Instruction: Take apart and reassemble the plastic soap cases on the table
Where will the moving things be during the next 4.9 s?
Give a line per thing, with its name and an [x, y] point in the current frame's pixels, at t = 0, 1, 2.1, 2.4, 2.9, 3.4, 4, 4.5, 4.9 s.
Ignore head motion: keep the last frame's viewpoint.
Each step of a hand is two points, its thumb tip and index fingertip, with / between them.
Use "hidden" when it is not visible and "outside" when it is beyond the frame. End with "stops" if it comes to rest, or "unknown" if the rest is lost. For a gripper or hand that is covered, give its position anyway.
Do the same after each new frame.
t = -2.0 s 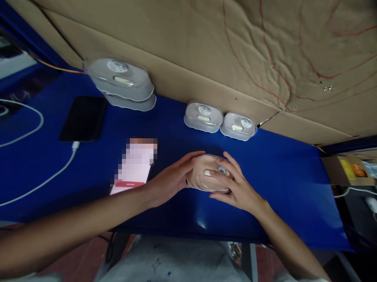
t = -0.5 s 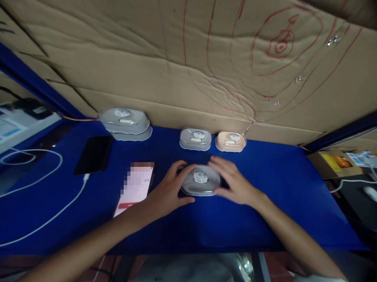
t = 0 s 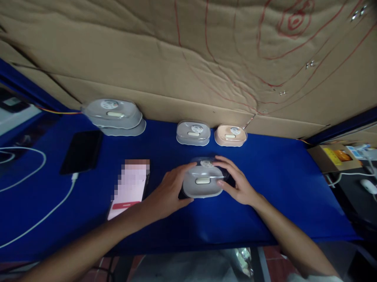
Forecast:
gray slotted soap tray: [203, 182] [240, 157] [228, 153] [229, 152] [205, 175] [193, 176] [201, 185] [190, 171] [197, 178]
clear lid of gray soap case: [208, 168] [209, 155] [209, 155] [209, 155] [209, 155] [212, 154] [215, 153] [219, 151] [201, 169]
cream base of gray soap case: [203, 182] [199, 185] [196, 180] [189, 190] [185, 178] [193, 175] [198, 176] [190, 170] [198, 176]
left hand: [192, 197]/[196, 165] [194, 200]/[190, 161] [180, 170]/[186, 170] [176, 166]/[184, 163] [185, 169]/[196, 166] [180, 167]/[185, 166] [189, 202]/[198, 176] [178, 166]/[183, 163] [182, 165]/[195, 167]
right hand: [218, 181]/[215, 163] [255, 161]/[233, 156] [226, 168]/[223, 153] [228, 165]/[226, 153] [211, 197]/[205, 181] [221, 172]/[216, 155] [219, 185]/[214, 169] [226, 164]/[226, 149] [220, 185]/[214, 166]

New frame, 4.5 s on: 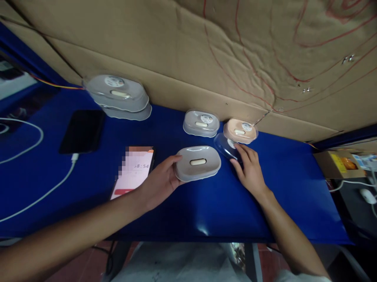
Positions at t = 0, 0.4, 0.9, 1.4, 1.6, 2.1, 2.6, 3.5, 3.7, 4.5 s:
gray slotted soap tray: [198, 164] [205, 171] [204, 172] [205, 170] [206, 171] [201, 169] [212, 168] [267, 140] [252, 136] [248, 134]
clear lid of gray soap case: [227, 146] [210, 163] [206, 169] [206, 166] [207, 167] [205, 165] [213, 165] [269, 138] [254, 134] [249, 132]
cream base of gray soap case: [198, 163] [205, 170] [204, 172] [205, 170] [206, 171] [201, 168] [212, 168] [266, 141] [251, 137] [247, 135]
gray slotted soap tray: [201, 125] [201, 125] [201, 125] [201, 125] [201, 125] [201, 125] [201, 125] [210, 159] [213, 174] [212, 182]
clear lid of gray soap case: [201, 121] [201, 121] [201, 121] [201, 121] [201, 121] [201, 121] [201, 121] [215, 158] [220, 174] [238, 159]
cream base of gray soap case: [201, 125] [201, 125] [201, 125] [201, 125] [201, 125] [201, 125] [201, 125] [211, 161] [213, 175] [213, 181]
left hand: [184, 158]/[190, 155] [189, 157]/[201, 160] [190, 157]/[199, 158] [188, 154]/[205, 158] [189, 155]/[206, 161] [188, 156]/[197, 159] [199, 169]/[200, 152] [201, 167]/[210, 156] [200, 182]/[210, 164] [199, 195]/[207, 160]
right hand: [232, 160]/[234, 144] [227, 181]/[223, 161] [216, 189]/[212, 172] [217, 185]/[215, 167] [221, 186]/[221, 168] [217, 184]/[216, 168] [222, 184]/[221, 168] [271, 151]/[274, 139] [254, 148]/[258, 132] [226, 174]/[228, 153]

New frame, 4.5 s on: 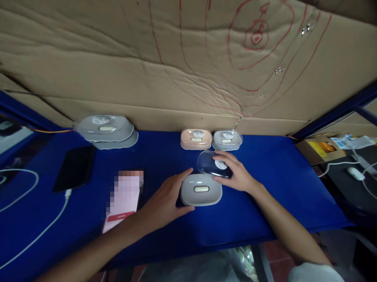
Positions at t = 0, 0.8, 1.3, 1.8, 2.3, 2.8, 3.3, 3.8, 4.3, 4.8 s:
pink slotted soap tray: [196, 139] [196, 139] [196, 139] [196, 139] [196, 139] [196, 139] [196, 139] [196, 139] [196, 140] [195, 174]
clear lid of pink soap case: [196, 137] [196, 137] [196, 137] [196, 137] [196, 137] [196, 137] [196, 137] [196, 137] [196, 138] [196, 171]
cream base of pink soap case: [196, 140] [196, 140] [196, 140] [196, 140] [196, 140] [196, 140] [196, 140] [196, 140] [196, 140] [195, 175]
gray slotted soap tray: [201, 190] [194, 181] [212, 161] [208, 162] [193, 176] [196, 179] [194, 182] [202, 180] [266, 152] [242, 140]
clear lid of gray soap case: [214, 164] [215, 157] [215, 157] [215, 157] [215, 157] [210, 162] [196, 178] [202, 176] [267, 149] [243, 138]
cream base of gray soap case: [201, 190] [192, 185] [203, 187] [194, 176] [194, 175] [196, 178] [195, 181] [201, 180] [266, 153] [241, 141]
left hand: [191, 207]/[192, 171] [194, 200]/[181, 162] [192, 198]/[183, 164] [187, 188]/[181, 165] [183, 176]/[184, 169] [183, 176]/[187, 173] [183, 175]/[189, 173] [188, 178]/[187, 164] [194, 149]/[193, 137] [189, 186]/[192, 174]
right hand: [212, 181]/[210, 160] [205, 195]/[198, 183] [224, 165]/[218, 168] [217, 173]/[215, 171] [208, 184]/[202, 168] [227, 169]/[218, 154] [204, 201]/[196, 181] [204, 198]/[199, 180] [270, 161]/[268, 149] [245, 146]/[242, 136]

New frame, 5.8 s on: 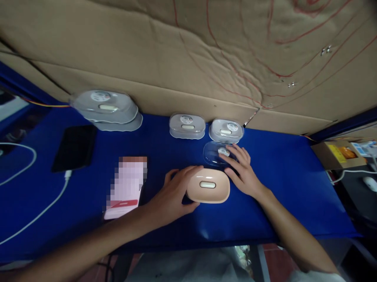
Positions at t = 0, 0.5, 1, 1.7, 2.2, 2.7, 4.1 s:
pink slotted soap tray: [208, 186] [214, 163] [206, 169] [222, 170] [232, 184] [233, 185] [252, 135]
clear lid of pink soap case: [219, 154] [221, 151] [221, 151] [221, 151] [228, 154] [233, 182] [252, 133]
cream base of pink soap case: [207, 186] [203, 192] [192, 184] [222, 171] [231, 183] [231, 184] [249, 137]
gray slotted soap tray: [187, 127] [187, 127] [187, 127] [187, 127] [187, 127] [187, 127] [207, 178]
clear lid of gray soap case: [187, 124] [187, 124] [187, 124] [187, 124] [187, 124] [187, 124] [208, 175]
cream base of gray soap case: [187, 128] [187, 128] [187, 128] [187, 128] [187, 128] [187, 128] [207, 180]
left hand: [195, 199]/[202, 168] [199, 189]/[191, 158] [189, 165]/[196, 162] [196, 170]/[198, 154] [221, 161]/[222, 146] [226, 199]/[234, 177] [199, 190]/[209, 166]
right hand: [224, 173]/[218, 159] [227, 176]/[219, 174] [220, 188]/[212, 171] [230, 188]/[221, 176] [237, 200]/[229, 190] [240, 200]/[239, 181] [219, 185]/[216, 159]

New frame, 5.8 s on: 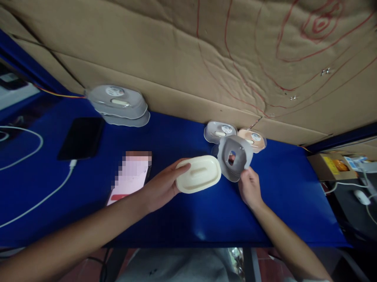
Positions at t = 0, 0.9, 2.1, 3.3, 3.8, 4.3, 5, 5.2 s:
gray slotted soap tray: [234, 158] [234, 174] [241, 202] [279, 153] [258, 145] stops
clear lid of gray soap case: [216, 152] [216, 152] [243, 198] [282, 151] [258, 142] stops
cream base of gray soap case: [199, 174] [235, 174] [240, 201] [279, 155] [258, 146] stops
gray slotted soap tray: [219, 132] [219, 132] [219, 132] [219, 140] [207, 187] [208, 192] [220, 179] [219, 179]
clear lid of gray soap case: [220, 130] [220, 130] [220, 130] [222, 139] [215, 188] [241, 165] stops
cream base of gray soap case: [220, 134] [220, 134] [220, 134] [218, 141] [206, 186] [206, 190] [207, 214] [206, 216]
left hand: [194, 166]/[198, 162] [208, 182]/[210, 161] [231, 215]/[239, 182] [208, 150]/[218, 138] [200, 200]/[209, 169] [197, 207]/[207, 173] [196, 228]/[199, 227] [197, 241]/[205, 221]
right hand: [239, 173]/[225, 161] [238, 192]/[233, 177] [244, 218]/[248, 199] [281, 163]/[285, 152] [216, 204]/[211, 178] [217, 198]/[213, 177] [225, 196]/[222, 185] [221, 215]/[219, 193]

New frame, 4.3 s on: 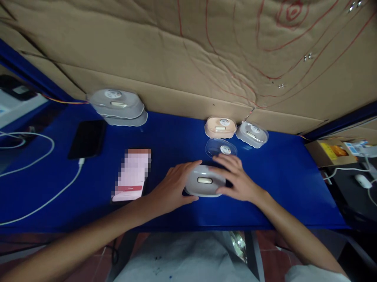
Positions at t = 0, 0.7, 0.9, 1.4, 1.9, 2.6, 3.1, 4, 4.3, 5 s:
pink slotted soap tray: [220, 128] [220, 128] [220, 128] [220, 128] [220, 128] [220, 128] [220, 128] [220, 128] [220, 128] [214, 139]
clear lid of pink soap case: [221, 126] [221, 126] [221, 126] [221, 126] [221, 126] [221, 126] [221, 126] [221, 126] [221, 126] [214, 135]
cream base of pink soap case: [220, 129] [220, 129] [220, 129] [220, 129] [220, 129] [220, 129] [220, 129] [220, 129] [220, 129] [213, 140]
gray slotted soap tray: [205, 181] [216, 168] [214, 168] [214, 168] [212, 167] [195, 162] [197, 169] [198, 171] [202, 171] [277, 146]
clear lid of gray soap case: [221, 149] [221, 149] [221, 149] [221, 149] [221, 149] [225, 147] [201, 161] [198, 167] [202, 168] [281, 144]
cream base of gray soap case: [204, 181] [207, 203] [205, 204] [198, 198] [181, 184] [195, 161] [198, 167] [199, 170] [203, 171] [277, 148]
left hand: [196, 196]/[202, 163] [196, 214]/[198, 213] [196, 225]/[202, 206] [182, 182]/[183, 171] [168, 174]/[174, 169] [186, 152]/[192, 150] [188, 154]/[202, 161] [185, 155]/[199, 162] [193, 157]/[201, 163] [207, 147]/[212, 137]
right hand: [214, 186]/[209, 168] [221, 184]/[218, 174] [218, 201]/[215, 181] [205, 221]/[200, 219] [219, 187]/[216, 173] [222, 160]/[223, 143] [207, 185]/[202, 175] [205, 189]/[196, 182] [210, 189]/[205, 179] [268, 154]/[275, 145]

